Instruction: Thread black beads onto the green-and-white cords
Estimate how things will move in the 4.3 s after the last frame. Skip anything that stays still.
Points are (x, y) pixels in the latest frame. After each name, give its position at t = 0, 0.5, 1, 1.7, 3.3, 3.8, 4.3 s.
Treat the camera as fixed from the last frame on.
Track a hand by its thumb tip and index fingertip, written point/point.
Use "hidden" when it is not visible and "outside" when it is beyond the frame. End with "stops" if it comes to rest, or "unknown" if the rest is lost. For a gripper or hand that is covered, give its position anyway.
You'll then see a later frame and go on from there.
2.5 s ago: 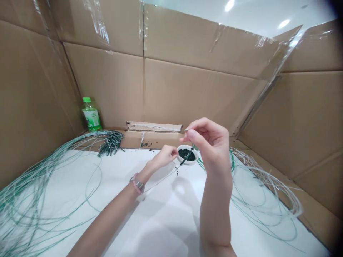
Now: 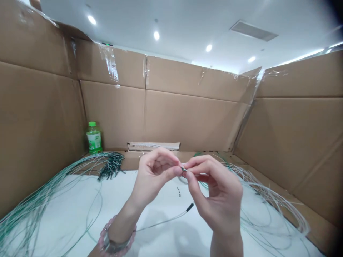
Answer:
green-and-white cord with black beads: (190, 208) (189, 210) (188, 202) (188, 205) (193, 203) (196, 207) (193, 196)
left hand: (183, 169)/(177, 164) (177, 173)/(179, 171) (174, 167)/(175, 167) (173, 170)/(178, 170) (178, 169)/(178, 171) (185, 170)/(186, 172) (186, 161)/(182, 162)
right hand: (186, 176)/(187, 181) (184, 177)/(184, 184) (183, 173)/(182, 177) (186, 171)/(181, 176) unknown

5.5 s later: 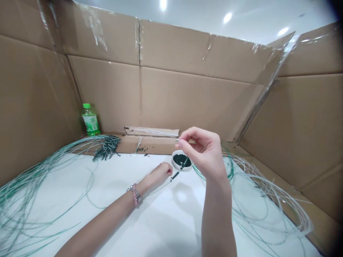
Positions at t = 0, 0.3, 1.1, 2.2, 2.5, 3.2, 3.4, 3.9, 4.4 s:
green-and-white cord with black beads: (176, 175) (174, 176) (164, 182) (165, 183) (165, 182) (161, 180) stops
right hand: (178, 142)/(180, 146) (177, 144)/(180, 148) (166, 150)/(165, 152) (167, 154)/(163, 155) (168, 154)/(162, 156) (164, 149)/(160, 151) (166, 151)/(162, 151) (167, 152)/(163, 151) (167, 149)/(163, 150)

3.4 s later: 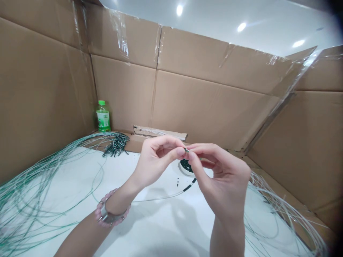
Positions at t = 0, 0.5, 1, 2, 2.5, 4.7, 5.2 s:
right hand: (190, 157)/(188, 157) (191, 158)/(189, 157) (191, 155)/(189, 156) (192, 158)/(190, 162) (195, 158)/(191, 161) (192, 145)/(192, 148) (195, 144)/(196, 150)

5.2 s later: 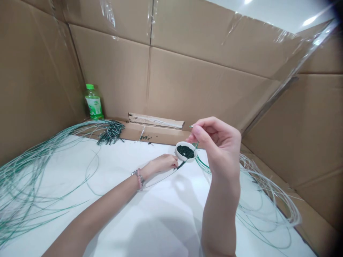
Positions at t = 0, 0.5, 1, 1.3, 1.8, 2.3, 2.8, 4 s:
green-and-white cord with black beads: (181, 165) (183, 162) (181, 167) (182, 173) (183, 175) (183, 170) (182, 167) (180, 169)
right hand: (192, 127)/(193, 133) (194, 125)/(193, 130) (179, 135)/(179, 138) (177, 141)/(177, 143) (180, 141)/(178, 144) (182, 134)/(180, 140) (180, 134)/(178, 140) (181, 136)/(180, 136)

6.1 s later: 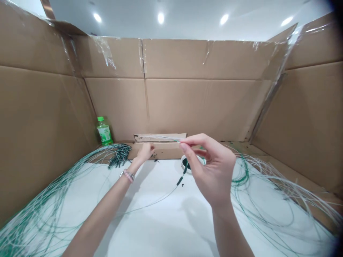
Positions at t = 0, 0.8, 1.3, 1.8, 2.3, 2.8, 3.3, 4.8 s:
green-and-white cord with black beads: (180, 181) (186, 184) (186, 185) (187, 182) (177, 184) (172, 189) (173, 191) (172, 185)
right hand: (185, 144)/(182, 147) (197, 147)/(196, 147) (196, 147)/(196, 147) (199, 142)/(196, 145) (182, 153)/(177, 155) (181, 154)/(174, 154) (181, 153)/(174, 155) (177, 154)/(171, 157)

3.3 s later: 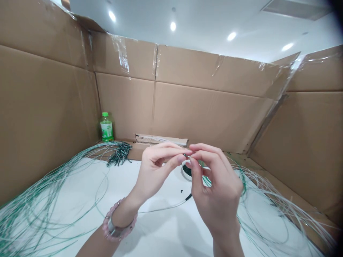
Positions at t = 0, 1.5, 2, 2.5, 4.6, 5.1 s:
green-and-white cord with black beads: (189, 197) (186, 191) (187, 192) (184, 190) (190, 184) (190, 185)
left hand: (186, 156)/(194, 153) (186, 157)/(185, 157) stops
right hand: (196, 160)/(191, 161) (192, 160)/(187, 163) (192, 161)/(189, 164) (187, 159)/(185, 161) (194, 153)/(193, 158) (194, 154)/(193, 159)

